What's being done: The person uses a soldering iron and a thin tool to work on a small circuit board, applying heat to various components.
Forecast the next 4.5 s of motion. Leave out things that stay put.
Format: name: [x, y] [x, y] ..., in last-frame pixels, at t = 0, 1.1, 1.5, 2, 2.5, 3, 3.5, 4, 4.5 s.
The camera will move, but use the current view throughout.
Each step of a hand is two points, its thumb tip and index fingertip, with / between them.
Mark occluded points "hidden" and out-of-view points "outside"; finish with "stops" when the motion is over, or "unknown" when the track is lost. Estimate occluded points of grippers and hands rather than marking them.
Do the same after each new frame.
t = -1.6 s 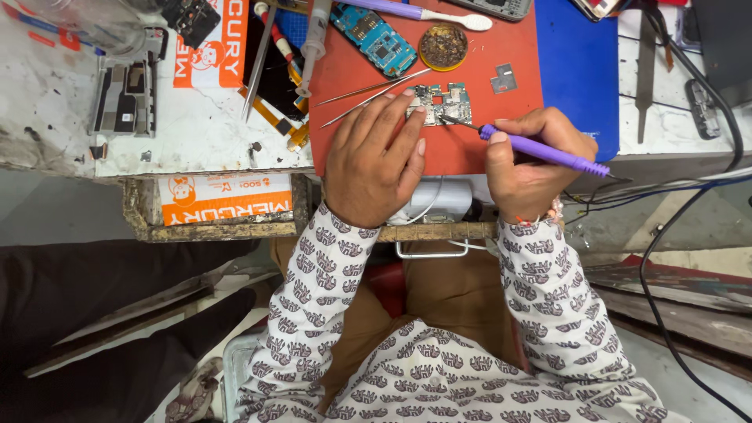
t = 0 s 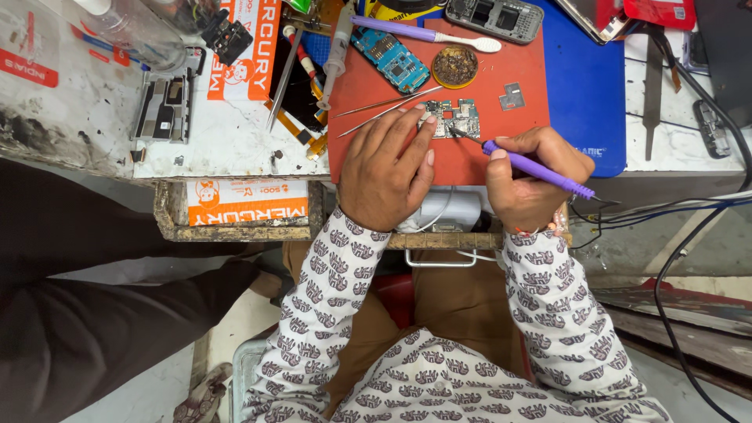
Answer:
right hand: [495, 145]/[509, 148] [494, 145]/[506, 149] [495, 145]/[506, 149] [497, 145]/[506, 151] [496, 145]/[506, 149] [496, 142]/[508, 152] [496, 143]/[508, 148] [497, 144]/[510, 152] [517, 141]/[524, 145]

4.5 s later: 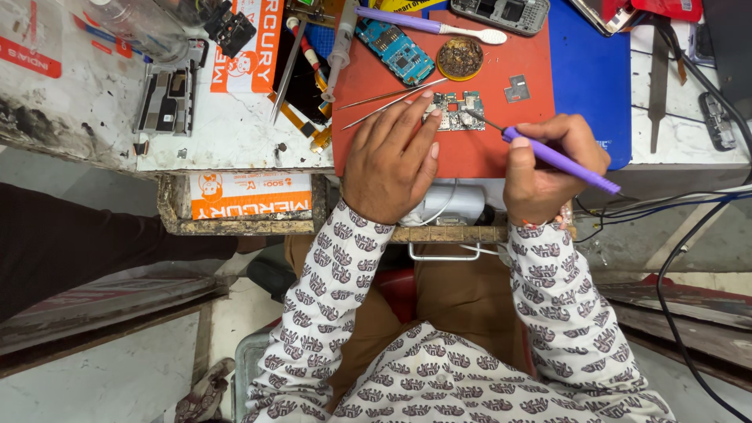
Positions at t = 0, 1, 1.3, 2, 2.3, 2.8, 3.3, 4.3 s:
purple soldering iron: [543, 152] [534, 162] [530, 163] [523, 164] [519, 172] [518, 168] stops
right hand: [522, 131]/[528, 135] [518, 147]/[523, 149] [513, 147]/[520, 151] [506, 148]/[513, 150] [506, 160]/[508, 146] [505, 157]/[507, 149] [501, 156]/[503, 149] [498, 156]/[502, 148]

